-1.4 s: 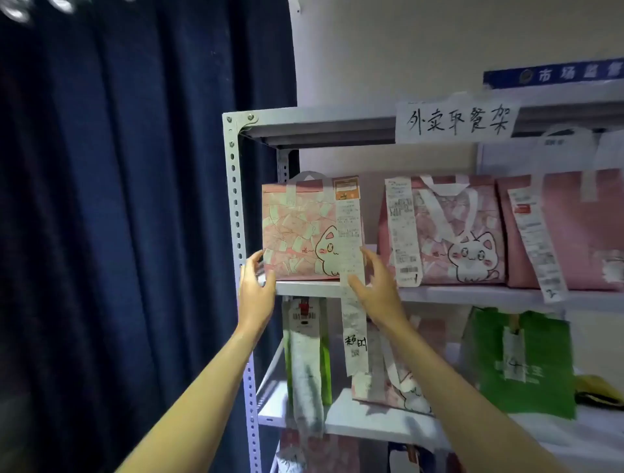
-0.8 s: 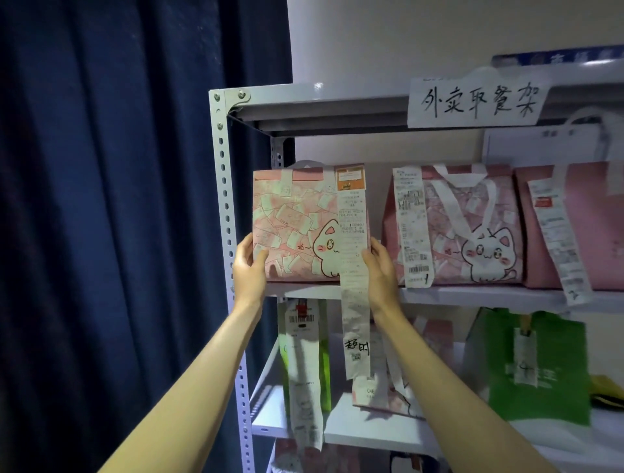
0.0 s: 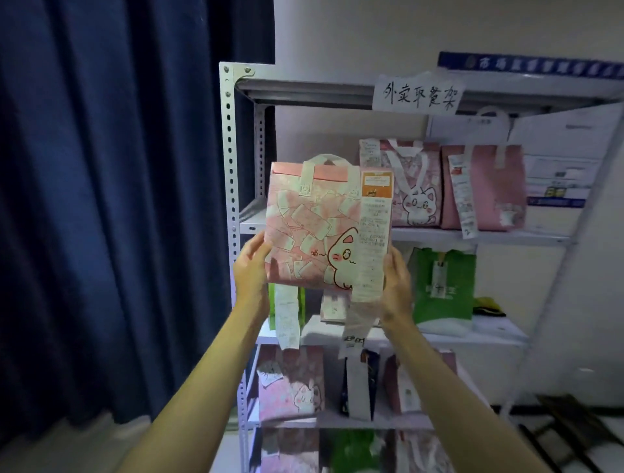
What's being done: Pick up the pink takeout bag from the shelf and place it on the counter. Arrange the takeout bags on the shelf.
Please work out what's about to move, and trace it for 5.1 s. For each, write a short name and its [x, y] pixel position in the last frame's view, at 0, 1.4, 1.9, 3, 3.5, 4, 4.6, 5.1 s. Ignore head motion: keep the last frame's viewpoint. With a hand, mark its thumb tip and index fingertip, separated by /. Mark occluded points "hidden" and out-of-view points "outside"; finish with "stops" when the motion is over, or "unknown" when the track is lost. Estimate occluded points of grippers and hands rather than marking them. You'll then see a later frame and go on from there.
pink cat-print bag with long receipt and orange label: [327, 227] outside outside outside outside outside stops
left hand: [273, 241]/[271, 233] outside outside outside outside outside outside outside
right hand: [386, 254]/[376, 246] outside outside outside outside outside outside outside

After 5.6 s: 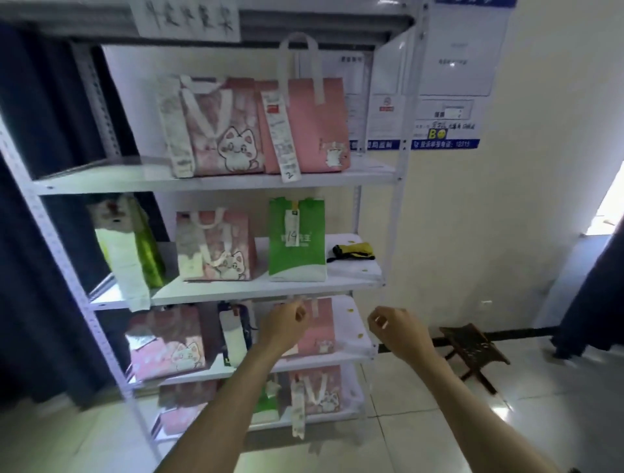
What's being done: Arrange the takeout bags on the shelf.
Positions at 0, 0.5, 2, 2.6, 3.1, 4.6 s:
left hand: [305, 313]/[300, 323] [214, 261]/[214, 264] [281, 192]/[279, 198] [256, 224]/[260, 224] [156, 274]/[160, 274] [171, 282]/[169, 286]
right hand: [373, 321]/[375, 328] [274, 257]/[280, 263] [296, 197]/[299, 206] [267, 234]/[269, 239] [175, 272]/[179, 280] [196, 278]/[200, 289]

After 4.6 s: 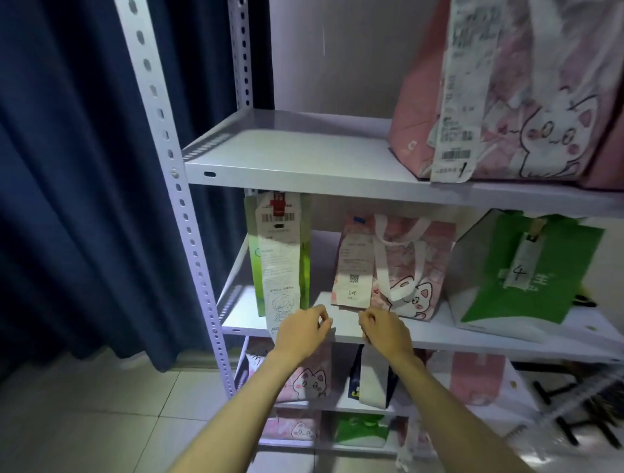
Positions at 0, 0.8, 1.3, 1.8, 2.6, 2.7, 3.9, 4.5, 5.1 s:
left hand: [331, 317]/[325, 321] [341, 292]/[331, 291] [345, 304]/[334, 298] [379, 370]/[377, 372] [444, 458]/[450, 461] [431, 455]/[435, 458] [366, 411]/[363, 412] [364, 420]/[358, 420] [353, 415]/[350, 417]
right hand: [364, 315]/[368, 331] [438, 311]/[442, 326] [436, 312]/[441, 316] [475, 388]/[477, 395] [506, 462]/[503, 472] [486, 455]/[484, 466] [384, 414]/[387, 405] [377, 426]/[378, 431] [369, 428]/[378, 437]

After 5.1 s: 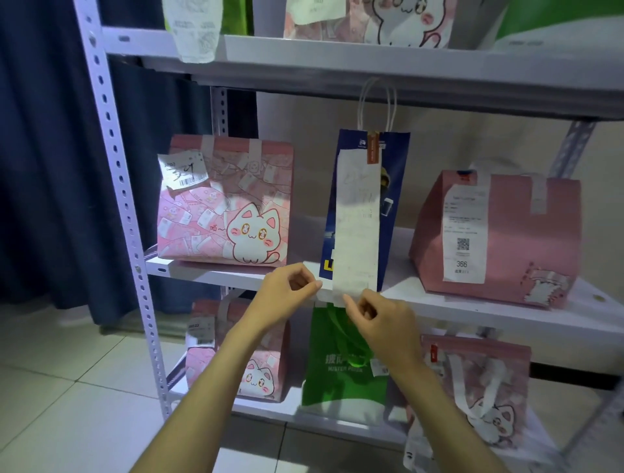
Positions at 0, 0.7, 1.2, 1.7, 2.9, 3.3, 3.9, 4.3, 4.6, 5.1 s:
pink cat-print bag with small numbered tag: [226, 201] [230, 201] [232, 201] [232, 202] [240, 205] stops
left hand: [321, 282]/[315, 287] [224, 263]/[222, 270] [227, 264]/[224, 272] [235, 260]/[232, 270] [291, 358]/[284, 368] [369, 402]/[363, 409] [399, 441]/[397, 444] [417, 451]/[415, 446] [417, 459]/[414, 466] [389, 441]/[389, 447]
right hand: [346, 300]/[362, 319] [278, 259]/[292, 262] [281, 256]/[292, 262] [283, 255]/[287, 259] [339, 387]/[342, 388] [428, 429]/[428, 434] [433, 442]/[430, 445] [447, 456]/[444, 467] outside [449, 457]/[450, 467]

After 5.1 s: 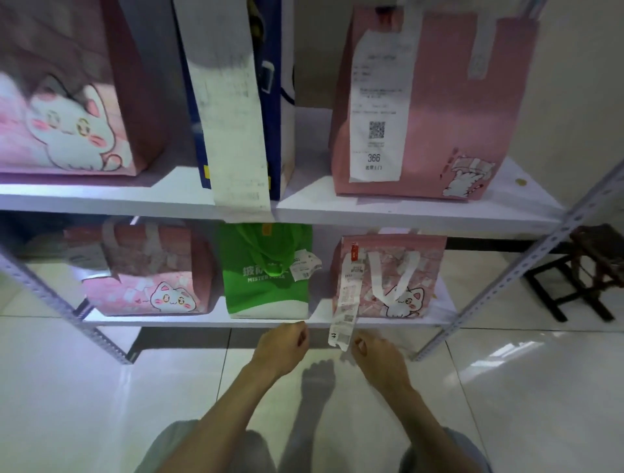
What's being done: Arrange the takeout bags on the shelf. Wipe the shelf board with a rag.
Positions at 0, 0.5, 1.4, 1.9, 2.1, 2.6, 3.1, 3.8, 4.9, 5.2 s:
left hand: [304, 337]/[304, 341] [249, 247]/[242, 267] unknown
right hand: [357, 340]/[358, 346] [360, 264]/[359, 287] unknown

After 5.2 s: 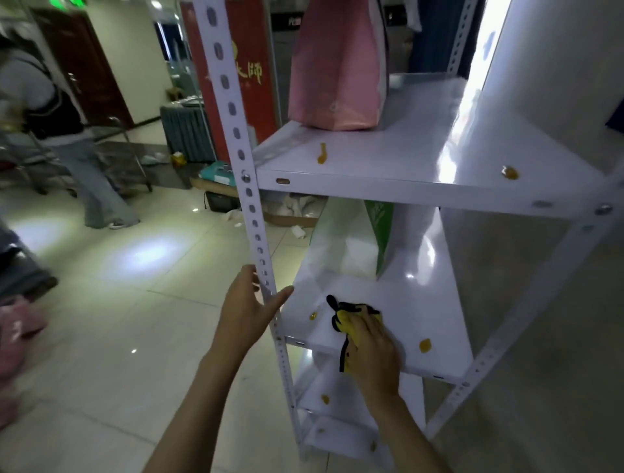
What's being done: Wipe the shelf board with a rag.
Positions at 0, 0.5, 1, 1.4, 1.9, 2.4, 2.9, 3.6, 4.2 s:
yellow rag with black trim: [353, 330] [307, 330] [309, 334] [320, 298] [327, 340] [417, 321] [380, 317] [327, 315] [319, 346]
left hand: [292, 290]/[266, 281] [283, 245]/[264, 256] [279, 244]/[270, 259] [279, 242]/[272, 258] [280, 242]/[272, 258] [278, 240]/[269, 258] [277, 241]/[270, 257] [278, 244]/[270, 256] [281, 246]/[267, 257]
right hand: [359, 340]/[346, 320] [308, 328]/[291, 314] [320, 342]/[302, 320] [313, 294]/[312, 278] [337, 339]/[317, 320] [415, 321]/[406, 303] [380, 323]/[375, 305] [319, 314]/[322, 305] [319, 339]/[315, 317]

